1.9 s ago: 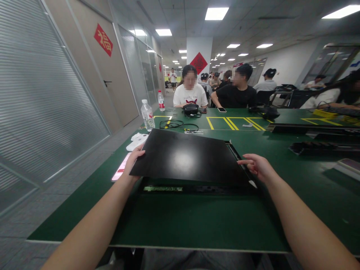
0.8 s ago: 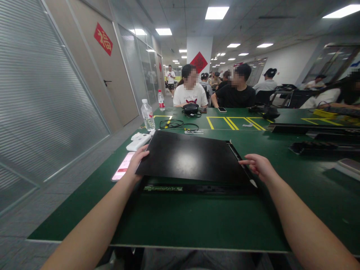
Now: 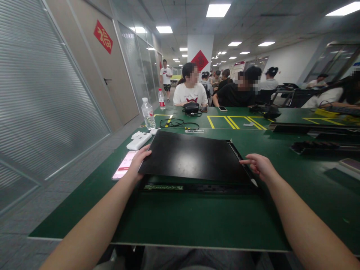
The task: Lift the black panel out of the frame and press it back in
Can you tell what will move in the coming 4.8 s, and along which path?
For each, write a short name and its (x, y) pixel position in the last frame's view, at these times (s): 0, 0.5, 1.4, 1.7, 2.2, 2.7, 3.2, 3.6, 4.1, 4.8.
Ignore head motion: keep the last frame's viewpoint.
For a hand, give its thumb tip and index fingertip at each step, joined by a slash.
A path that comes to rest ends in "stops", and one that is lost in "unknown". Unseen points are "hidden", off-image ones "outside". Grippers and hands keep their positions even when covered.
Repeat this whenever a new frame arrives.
left hand: (153, 151)/(154, 145) (155, 152)/(156, 146) (157, 152)/(158, 147) (155, 152)/(159, 146) (156, 150)/(159, 147) (157, 152)/(160, 148) stops

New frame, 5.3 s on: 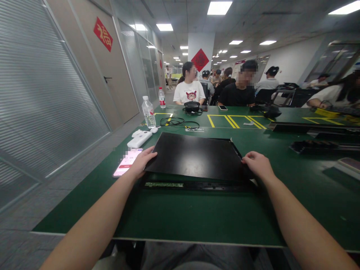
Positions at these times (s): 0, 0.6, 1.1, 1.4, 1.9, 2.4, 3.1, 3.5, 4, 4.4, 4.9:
left hand: (160, 153)/(162, 147) (159, 154)/(161, 147) (160, 154)/(162, 147) (160, 154)/(162, 147) (160, 154)/(162, 147) (160, 154)/(162, 146) (160, 154)/(158, 150) (161, 157)/(159, 154) (162, 160)/(159, 158) stops

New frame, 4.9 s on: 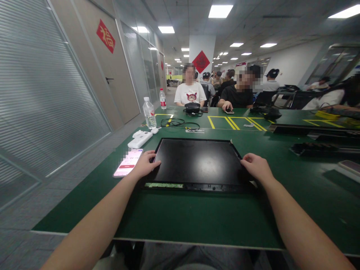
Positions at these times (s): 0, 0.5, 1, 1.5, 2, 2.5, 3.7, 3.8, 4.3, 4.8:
left hand: (161, 161)/(158, 159) (161, 161)/(158, 158) (161, 161)/(158, 158) (161, 161)/(158, 157) (165, 170)/(167, 161) (158, 181)/(165, 162) (162, 177)/(167, 161) (164, 171)/(165, 159) (154, 159)/(158, 157) (152, 161)/(159, 156)

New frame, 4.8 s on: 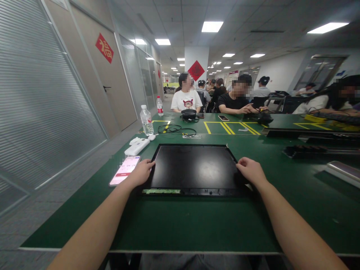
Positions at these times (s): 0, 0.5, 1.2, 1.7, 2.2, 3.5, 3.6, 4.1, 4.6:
left hand: (149, 168)/(156, 163) (150, 168)/(155, 163) (149, 168)/(152, 164) (149, 168)/(153, 164) (150, 163)/(154, 160) (159, 163)/(155, 156) (159, 163)/(156, 156) (157, 165)/(157, 156) (157, 158)/(157, 153)

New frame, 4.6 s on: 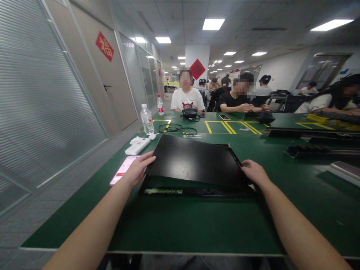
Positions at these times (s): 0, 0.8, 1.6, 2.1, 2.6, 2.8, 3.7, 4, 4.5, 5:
flat black panel: (196, 159) (197, 155) (207, 155) (240, 152) (272, 150) (273, 150) (260, 152) (260, 152) (259, 152) (257, 149)
left hand: (158, 158)/(158, 153) (158, 159)/(158, 149) (156, 154)/(159, 155) (160, 167)/(162, 164) (155, 166)/(159, 163) stops
right hand: (242, 168)/(240, 165) (241, 161)/(239, 163) (254, 153)/(249, 155) unknown

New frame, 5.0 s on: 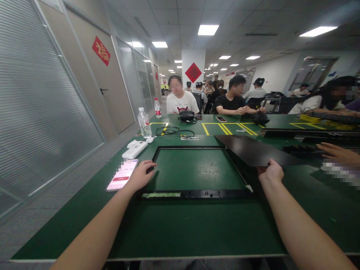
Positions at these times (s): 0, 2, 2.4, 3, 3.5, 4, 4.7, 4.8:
flat black panel: (254, 150) (200, 161) (199, 162) (190, 162) (185, 161) stops
left hand: (154, 171)/(157, 167) (154, 165)/(155, 161) (151, 162)/(154, 161) (144, 159)/(142, 156) (143, 157)/(140, 158) stops
right hand: (265, 160)/(271, 159) (239, 158)/(233, 157) (239, 159)/(231, 157) (234, 162)/(228, 162) (235, 163)/(231, 161) (236, 162)/(234, 156) stops

